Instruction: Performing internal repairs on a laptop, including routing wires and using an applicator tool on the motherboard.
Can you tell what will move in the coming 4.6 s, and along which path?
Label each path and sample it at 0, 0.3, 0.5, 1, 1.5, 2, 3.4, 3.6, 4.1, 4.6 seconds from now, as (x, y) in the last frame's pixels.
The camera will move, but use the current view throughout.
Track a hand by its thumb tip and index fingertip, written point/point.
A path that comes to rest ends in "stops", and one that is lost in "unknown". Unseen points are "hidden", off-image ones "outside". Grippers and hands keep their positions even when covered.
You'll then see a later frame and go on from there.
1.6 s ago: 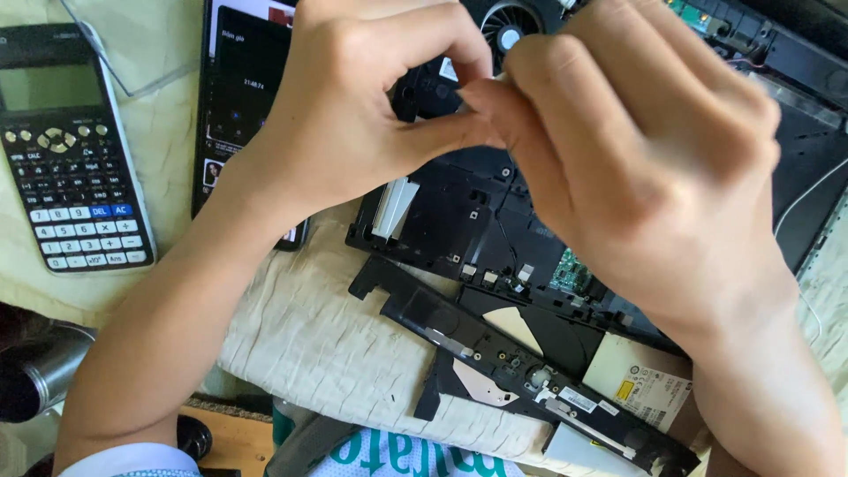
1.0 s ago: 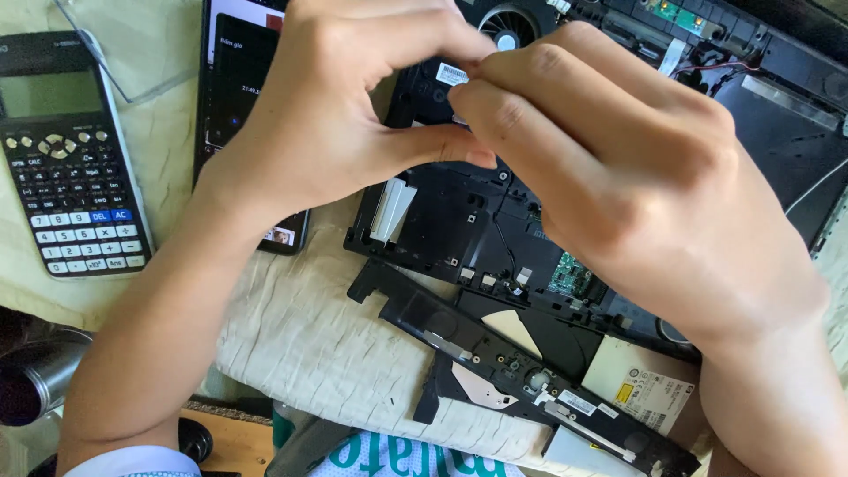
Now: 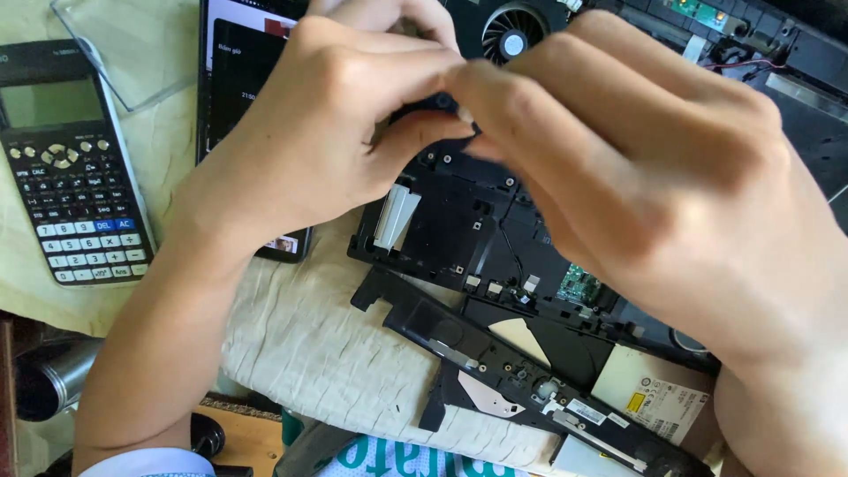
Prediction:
small white-handled screwdriver: (465, 115) (488, 114) (504, 112) (489, 116) (476, 119) (468, 129) hidden (493, 130) (516, 169) (479, 159)
left hand: (463, 130)/(466, 110) (496, 168)/(490, 82) (493, 133)/(481, 112) (494, 132)/(499, 105) (509, 174)/(506, 86) (487, 165)/(502, 114) (484, 131)/(499, 125) (499, 133)/(497, 127) (523, 201)/(510, 173) (485, 183)/(487, 168)
right hand: (554, 86)/(613, 164) (499, 66)/(559, 151) (474, 64)/(551, 126) (499, 56)/(554, 141) (497, 64)/(568, 148) (538, 98)/(525, 133) (536, 133)/(513, 137) (534, 113)/(516, 133) (533, 117)/(513, 126) (544, 149)/(512, 162)

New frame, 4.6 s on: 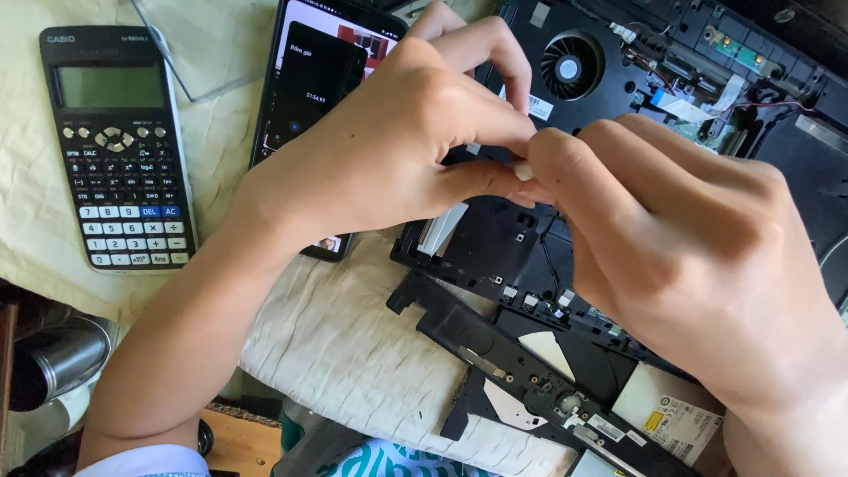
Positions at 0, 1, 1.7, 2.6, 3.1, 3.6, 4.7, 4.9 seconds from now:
left hand: (527, 194)/(532, 180) (519, 187)/(526, 184) (525, 197)/(517, 170) (495, 185)/(528, 187) (500, 190)/(543, 176) (510, 178)/(513, 181) (489, 186)/(537, 186) (518, 219)/(546, 162)
right hand: (588, 166)/(559, 176) (585, 169)/(561, 182) (600, 178)/(545, 161) (567, 165)/(562, 192) (566, 197)/(550, 189) (508, 173)/(546, 160) (557, 196)/(550, 194) (525, 181)/(551, 166)

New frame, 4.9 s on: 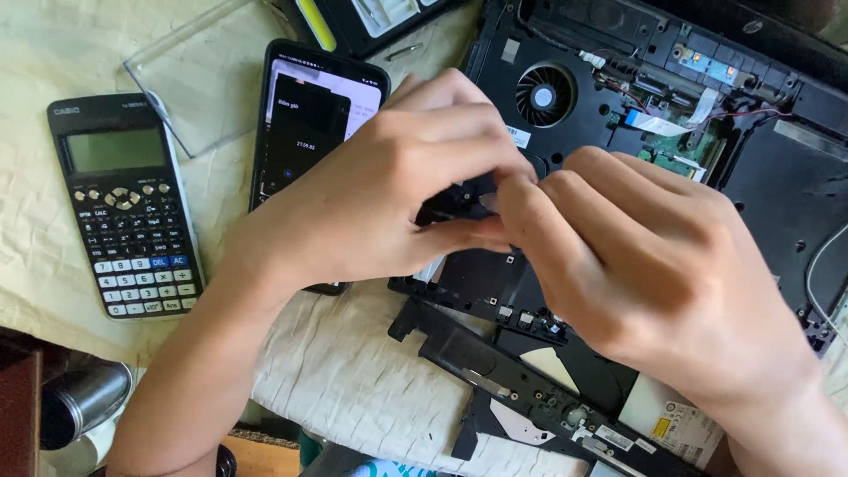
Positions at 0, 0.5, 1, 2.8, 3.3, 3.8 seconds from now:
small white-handled screwdriver: (489, 201) (497, 199) (504, 197) (562, 236) (567, 239) (571, 240)
left hand: (499, 239)/(517, 186) (495, 216)/(505, 196) (488, 202)/(509, 196) (555, 220)/(569, 228) (553, 221)/(571, 231) (550, 240)/(559, 222)
right hand: (500, 204)/(521, 191) (535, 220)/(522, 213) (511, 177)/(542, 212) unknown

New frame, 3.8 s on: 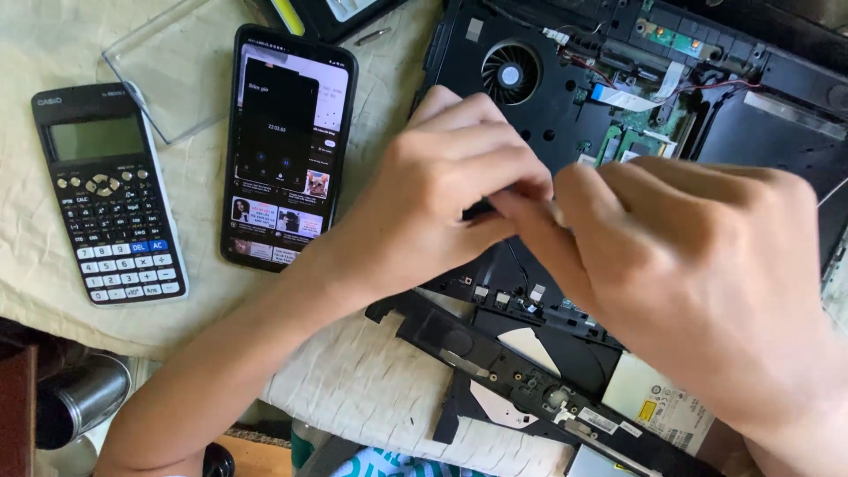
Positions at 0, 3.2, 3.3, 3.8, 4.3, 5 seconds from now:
small white-handled screwdriver: (556, 213) hidden hidden (452, 175) (469, 166) (483, 163)
left hand: (534, 213)/(541, 193) (523, 198)/(536, 196) (515, 207)/(535, 201) (443, 196)/(462, 159) (439, 182)/(461, 158) (455, 181)/(453, 159)
right hand: (531, 179)/(607, 237) (688, 186)/(690, 206) (606, 184)/(595, 204) (438, 171)/(455, 176) (467, 154)/(477, 170) (460, 143)/(512, 174)

